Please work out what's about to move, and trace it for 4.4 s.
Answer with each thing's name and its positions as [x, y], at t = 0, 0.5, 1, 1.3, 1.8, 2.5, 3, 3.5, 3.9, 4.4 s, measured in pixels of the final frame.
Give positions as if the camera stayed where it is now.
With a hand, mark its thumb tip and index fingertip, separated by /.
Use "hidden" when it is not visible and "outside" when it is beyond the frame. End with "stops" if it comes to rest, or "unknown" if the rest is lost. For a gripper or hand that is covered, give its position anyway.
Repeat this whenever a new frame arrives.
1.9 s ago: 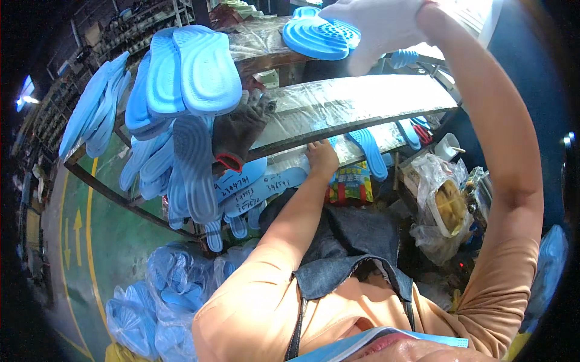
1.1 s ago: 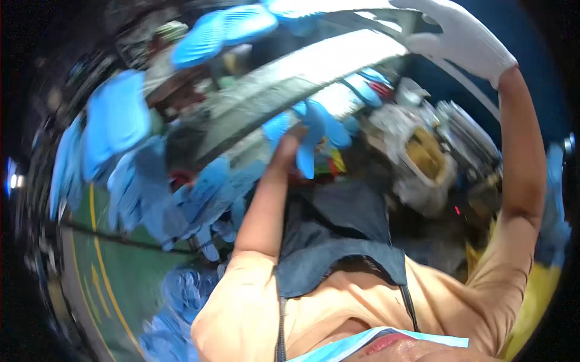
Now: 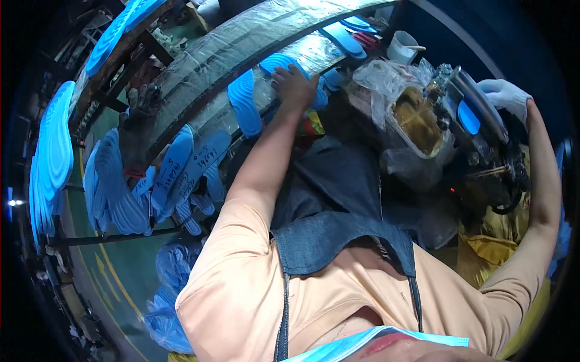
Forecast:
blue foam insole: [469, 118] outside outside outside hidden hidden hidden hidden hidden outside
blue foam insole: [285, 66] [296, 77] [290, 97] [287, 93] [363, 86] [462, 116] [471, 65] outside outside outside
blue foam insole: [244, 104] [244, 104] [244, 104] [244, 104] [244, 104] [244, 104] [236, 91] [251, 88] [250, 94] [249, 104]
left hand: [317, 79]/[287, 66] [299, 77]/[277, 57] [292, 73]/[275, 57] [286, 71]/[274, 59] [347, 67]/[375, 72] [368, 104]/[361, 99] [247, 105]/[234, 95] [256, 95]/[240, 83] [255, 94]/[240, 83] [248, 88]/[245, 82]

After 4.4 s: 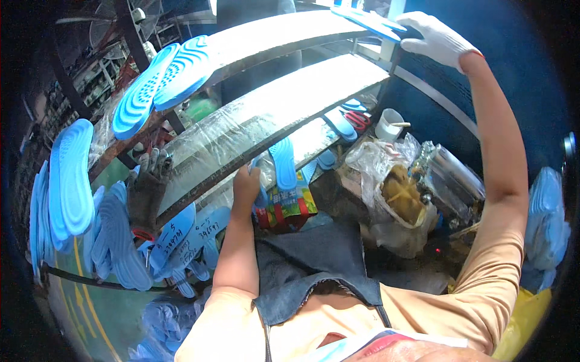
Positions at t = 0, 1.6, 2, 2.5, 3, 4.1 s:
blue foam insole: [258, 184] [449, 90] [370, 16] [335, 14] hidden hidden
blue foam insole: [284, 162] [280, 147] [289, 152] [288, 157] [316, 160] [427, 240]
left hand: [259, 170]/[256, 162] [309, 161]/[292, 149] [298, 161]/[284, 148] [292, 163]/[281, 151] [309, 169]/[310, 155] [421, 247]/[430, 231]
right hand: [405, 44]/[401, 21] [464, 74]/[460, 72] outside [330, 5]/[332, 4] [372, 139]/[372, 152] [483, 231]/[469, 220]

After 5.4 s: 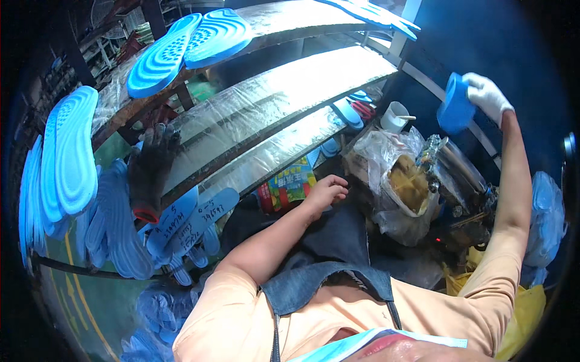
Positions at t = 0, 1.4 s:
left hand: [342, 188]/[346, 184] [314, 225]/[320, 210]
right hand: [467, 92]/[461, 89] [356, 203]/[333, 172]

